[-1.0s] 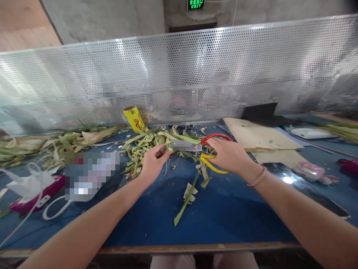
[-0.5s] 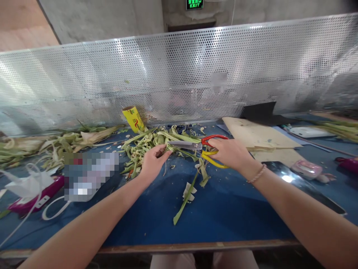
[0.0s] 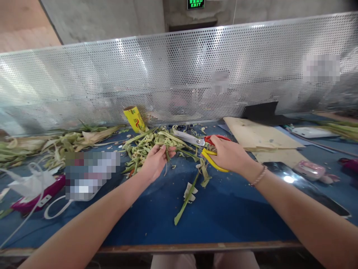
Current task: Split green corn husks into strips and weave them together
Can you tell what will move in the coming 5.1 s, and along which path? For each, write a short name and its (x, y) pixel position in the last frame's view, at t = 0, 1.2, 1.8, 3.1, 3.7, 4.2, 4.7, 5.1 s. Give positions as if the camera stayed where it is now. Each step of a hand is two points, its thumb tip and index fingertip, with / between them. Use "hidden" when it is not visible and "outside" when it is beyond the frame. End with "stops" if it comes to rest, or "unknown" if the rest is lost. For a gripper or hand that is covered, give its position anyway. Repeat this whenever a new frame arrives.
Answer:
red and yellow scissors: (204, 144) (204, 147) (203, 148) (205, 145) (201, 154) (201, 152) (202, 154) (201, 149)
small woven husk piece: (167, 152) (169, 156) (170, 157) (170, 156) (186, 158) (186, 160) (185, 158) (173, 154)
left hand: (167, 146)/(165, 149) (167, 149)/(168, 150) (168, 149)/(168, 151) (172, 149)/(167, 145) (188, 164)/(182, 158) (189, 165)/(185, 158) (189, 164)/(183, 155) (176, 151)/(174, 152)
right hand: (204, 151)/(211, 145) (204, 155)/(207, 145) (206, 153)/(210, 148) (197, 153)/(203, 151) (192, 163)/(200, 159) (196, 163)/(196, 157) (194, 163)/(194, 156) (194, 157)/(203, 153)

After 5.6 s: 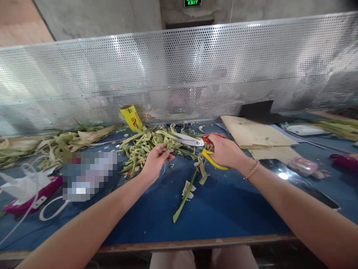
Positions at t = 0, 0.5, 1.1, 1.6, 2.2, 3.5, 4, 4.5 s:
red and yellow scissors: (203, 144) (200, 148) (202, 149) (203, 151) (205, 142) (193, 157) (201, 144) (204, 151)
small woven husk piece: (168, 148) (170, 150) (175, 155) (178, 157) (171, 148) (173, 157) (171, 151) (173, 151)
left hand: (171, 151)/(168, 144) (178, 154)/(176, 149) (176, 159)/(180, 159) (179, 161)/(183, 155) (172, 152)/(170, 145) (181, 161)/(176, 152) (179, 158)/(172, 150) (179, 159)/(174, 144)
right hand: (202, 151)/(208, 145) (199, 155)/(204, 146) (204, 154)/(204, 145) (206, 153)/(205, 149) (204, 147)/(210, 144) (198, 157)/(200, 155) (204, 149)/(208, 148) (210, 156)/(214, 156)

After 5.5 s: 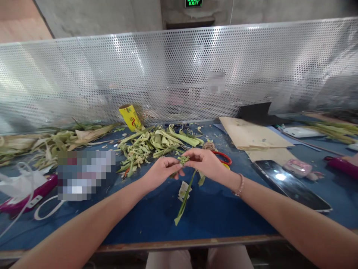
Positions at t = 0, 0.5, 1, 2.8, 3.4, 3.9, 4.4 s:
red and yellow scissors: (216, 156) (216, 156) (216, 156) (203, 155) (205, 153) (218, 148) (223, 155)
left hand: (184, 166)/(183, 175) (186, 167)/(180, 176) (160, 143)/(157, 152) unknown
right hand: (185, 164)/(182, 158) (186, 165)/(181, 162) (191, 158)/(186, 153) (202, 156)/(198, 151) (201, 157)/(203, 154) (214, 151)/(217, 145) (210, 144)/(208, 140)

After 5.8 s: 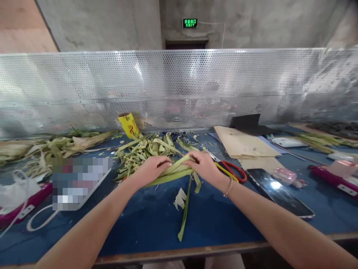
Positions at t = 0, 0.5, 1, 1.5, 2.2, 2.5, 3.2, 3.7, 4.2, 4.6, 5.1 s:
broad green corn husk: (177, 169) (177, 168) (172, 167) (171, 175) (192, 137) (204, 139) (177, 170) (175, 171) (173, 166) (177, 168) (168, 165)
left hand: (170, 165)/(173, 167) (175, 166)/(172, 169) (171, 159)/(167, 162) (175, 164)/(170, 167) (153, 149)/(152, 152) (149, 150)/(148, 150) (160, 147)/(170, 153) (181, 169)/(176, 172) (170, 159)/(170, 163) (178, 165)/(174, 161) (173, 162)/(169, 157)
right hand: (183, 161)/(187, 163) (183, 161)/(186, 157) (185, 162)/(184, 146) (183, 166)/(180, 159) (213, 138)/(209, 137) (221, 136)/(220, 135) (194, 157)/(191, 151) (186, 158)/(188, 152) (186, 160)/(186, 150) (182, 163)/(181, 161) (195, 148)/(195, 148)

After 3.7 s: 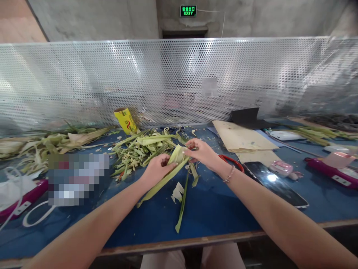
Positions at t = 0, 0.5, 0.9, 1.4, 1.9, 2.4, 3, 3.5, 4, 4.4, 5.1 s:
broad green corn husk: (172, 166) (170, 161) (173, 163) (165, 160) (171, 167) (174, 167) (173, 167) (176, 167) (176, 174) (173, 183) (170, 179)
left hand: (177, 164)/(173, 167) (167, 154)/(167, 158) (174, 160)/(170, 156) (170, 157)/(165, 152) (176, 162)/(169, 158) (171, 156)/(171, 160) (173, 156)/(169, 157) (170, 153)/(166, 161) (176, 155)/(174, 158) (172, 154)/(173, 161) (165, 150)/(163, 158)
right hand: (183, 153)/(185, 146) (183, 155)/(183, 145) (179, 158)/(178, 155) (192, 143)/(192, 143) (177, 157)/(178, 155) (180, 155)/(181, 147) (181, 148)/(180, 150) (183, 147)/(181, 149) (180, 153)/(177, 155) (175, 157)/(175, 163) (169, 164)/(170, 153)

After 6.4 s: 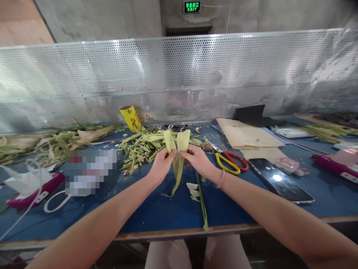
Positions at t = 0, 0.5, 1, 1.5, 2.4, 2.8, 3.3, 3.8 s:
broad green corn husk: (177, 158) (143, 140) (154, 147) (171, 154) (178, 164) (177, 165) (179, 167) (180, 173)
pale green husk strip: hidden (216, 128) (203, 135) (188, 143) (192, 139) stops
left hand: (178, 150)/(178, 152) (139, 137)/(141, 137) (159, 140)/(156, 143) (179, 152)/(174, 158) (183, 156)/(177, 160) (177, 155)/(173, 164) (169, 155)/(174, 150) (175, 153)/(176, 156)
right hand: (179, 154)/(178, 153) (209, 129)/(210, 131) (201, 135)/(203, 135) (188, 146)/(187, 142) (179, 153)/(181, 153) (179, 155)/(179, 157) (182, 156)/(182, 159) (179, 158)/(186, 159)

